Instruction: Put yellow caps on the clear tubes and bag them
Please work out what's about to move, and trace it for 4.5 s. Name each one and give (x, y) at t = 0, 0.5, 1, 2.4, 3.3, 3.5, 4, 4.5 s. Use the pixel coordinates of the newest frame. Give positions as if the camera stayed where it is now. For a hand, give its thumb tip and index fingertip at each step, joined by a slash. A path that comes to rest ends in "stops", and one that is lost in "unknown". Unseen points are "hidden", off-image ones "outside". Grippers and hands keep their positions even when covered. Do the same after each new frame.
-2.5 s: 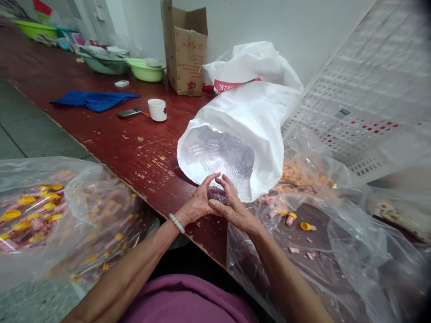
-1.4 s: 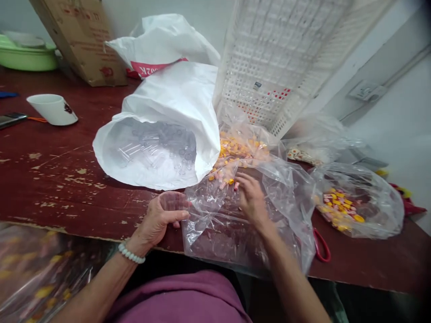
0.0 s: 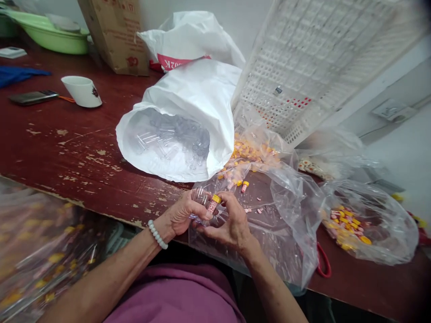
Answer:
bunch of clear tubes: (203, 203) (202, 199) (211, 207) (204, 206) (207, 211) (205, 207) (210, 215) (209, 212)
yellow cap with pink stem: (215, 201) (213, 197) hidden (218, 204) (218, 206) (218, 206) (220, 211) hidden
yellow cap with pink stem: (244, 186) (248, 183) (218, 200) (205, 208) (213, 213) (210, 211) (217, 220) hidden
yellow cap with pink stem: (238, 183) (238, 183) (238, 183) (240, 181) (213, 203) (210, 202) (216, 209) hidden
yellow cap with pink stem: hidden hidden hidden hidden (254, 182) (252, 184) (248, 186) (210, 204)
left hand: (210, 217)/(214, 204) (210, 213)/(208, 196) (217, 222)/(218, 205) (209, 216)/(210, 200) (210, 219)/(215, 209) (208, 216)/(212, 204) (207, 218)/(216, 206) (213, 217)/(216, 205)
right hand: (203, 225)/(213, 199) (246, 183)/(247, 183) (219, 206)/(221, 198) (240, 183)/(240, 179) (230, 230)/(213, 207) (250, 193)/(243, 181) (241, 191)/(247, 182) (197, 242)/(206, 206)

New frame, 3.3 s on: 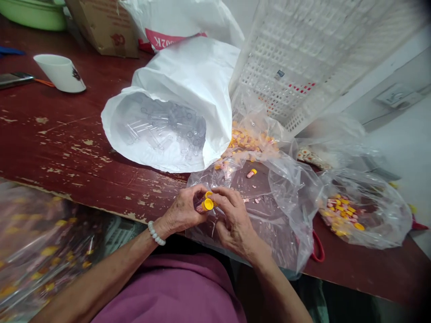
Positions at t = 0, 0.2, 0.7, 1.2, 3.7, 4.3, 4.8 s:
yellow cap with pink stem: (252, 172) (250, 174) (246, 177) (204, 196) hidden hidden hidden
right hand: (226, 221)/(208, 199) (247, 184)/(241, 171) (238, 181)/(245, 172) (192, 234)/(200, 198) (166, 145)/(159, 144) (151, 142)/(150, 139) (158, 146)/(155, 141)

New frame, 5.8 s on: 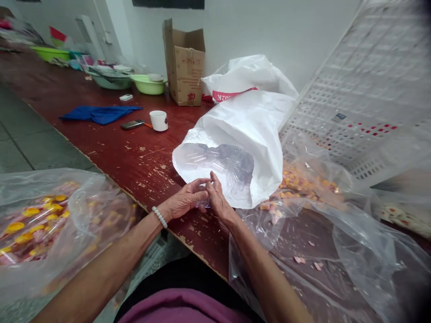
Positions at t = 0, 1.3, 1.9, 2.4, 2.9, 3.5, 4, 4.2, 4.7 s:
bunch of clear tubes: (205, 193) (212, 201) (231, 224) (263, 244) (257, 240) (261, 245) (252, 241) (259, 243) (264, 249)
yellow cap with pink stem: hidden hidden hidden hidden hidden (277, 244) (263, 239) (271, 243) (277, 250)
yellow cap with pink stem: hidden hidden hidden hidden hidden hidden hidden (315, 250) (271, 253)
clear plastic bag of caps: (306, 224) (306, 224) (306, 224) (312, 244) (328, 253) stops
left hand: (209, 193)/(213, 181) (222, 211)/(215, 203) (244, 245)/(243, 224) (277, 265)/(272, 243) (275, 261)/(270, 239) (274, 274)/(276, 251) (261, 263)/(261, 240) (266, 268)/(268, 247) (267, 270)/(275, 252)
right hand: (206, 184)/(211, 173) (226, 201)/(224, 189) (303, 222)/(297, 216) (254, 187)/(258, 180) (305, 213)/(300, 208) (275, 259)/(274, 243) (310, 248)/(304, 240) (307, 248)/(304, 241) (304, 277)/(294, 252)

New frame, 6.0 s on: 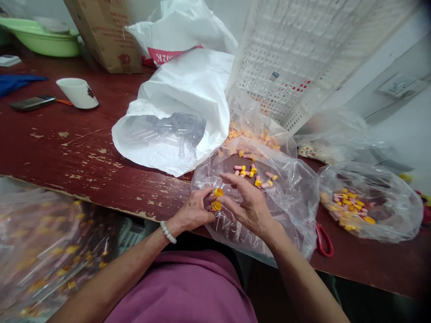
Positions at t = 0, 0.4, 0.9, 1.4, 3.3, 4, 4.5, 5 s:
bunch of clear tubes: (211, 202) (208, 199) (201, 195) (204, 196) hidden hidden hidden hidden
yellow cap with pink stem: hidden hidden (235, 166) (204, 192) hidden hidden hidden hidden
left hand: (212, 213)/(219, 201) (209, 214)/(215, 201) (204, 210)/(208, 197) (208, 212)/(212, 201) (23, 165)/(32, 157) (145, 146)/(142, 137) (146, 167)/(152, 166) (149, 181)/(162, 170)
right hand: (226, 194)/(222, 181) (233, 190)/(220, 184) (231, 172)/(231, 164) (206, 203)/(211, 186) (177, 142)/(177, 138) (176, 149)/(176, 146) (158, 166)/(146, 162) (162, 172)/(157, 150)

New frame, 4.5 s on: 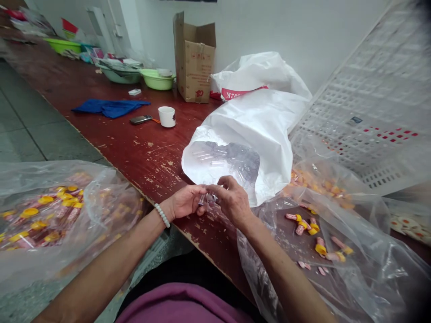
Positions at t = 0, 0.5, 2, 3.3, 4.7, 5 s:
bunch of clear tubes: (208, 199) (207, 204) (205, 193) (255, 238) (251, 234) (245, 232)
yellow cap with pink stem: hidden hidden hidden (278, 242) (261, 233) (255, 229)
left hand: (208, 193)/(213, 193) (209, 209)/(220, 200) (210, 206)/(212, 182) (258, 256)/(267, 243) (252, 253)/(260, 241) (248, 250)/(254, 233)
right hand: (217, 194)/(208, 187) (222, 203)/(222, 180) (215, 198)/(210, 187) (281, 248)/(280, 228) (280, 254)/(270, 239) (296, 238)/(286, 225)

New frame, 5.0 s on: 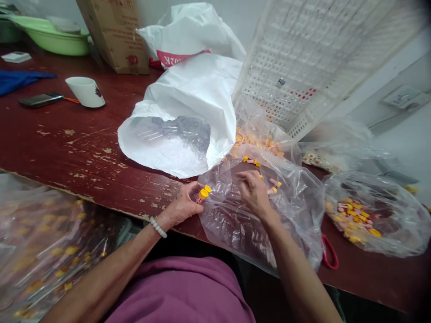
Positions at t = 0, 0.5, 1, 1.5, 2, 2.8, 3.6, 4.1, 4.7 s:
bunch of clear tubes: (199, 195) (208, 197) (205, 198) (206, 194) (207, 197) (86, 190) hidden hidden hidden
yellow cap with pink stem: (207, 189) (216, 194) hidden hidden hidden hidden hidden hidden hidden
yellow cap with pink stem: hidden (217, 180) (208, 191) hidden hidden hidden hidden hidden hidden
yellow cap with pink stem: hidden hidden hidden (257, 179) (209, 191) hidden hidden hidden hidden
left hand: (203, 207)/(207, 193) (207, 210)/(214, 199) (203, 211)/(210, 200) (203, 208)/(210, 198) (204, 210)/(212, 201) (107, 197)/(105, 185) unknown
right hand: (241, 186)/(234, 178) (221, 180)/(223, 179) (222, 194)/(220, 186) (254, 182)/(253, 179) (224, 198)/(212, 188) (99, 199)/(98, 161) (149, 139)/(141, 135) (163, 152)/(152, 151) (180, 166)/(175, 152)

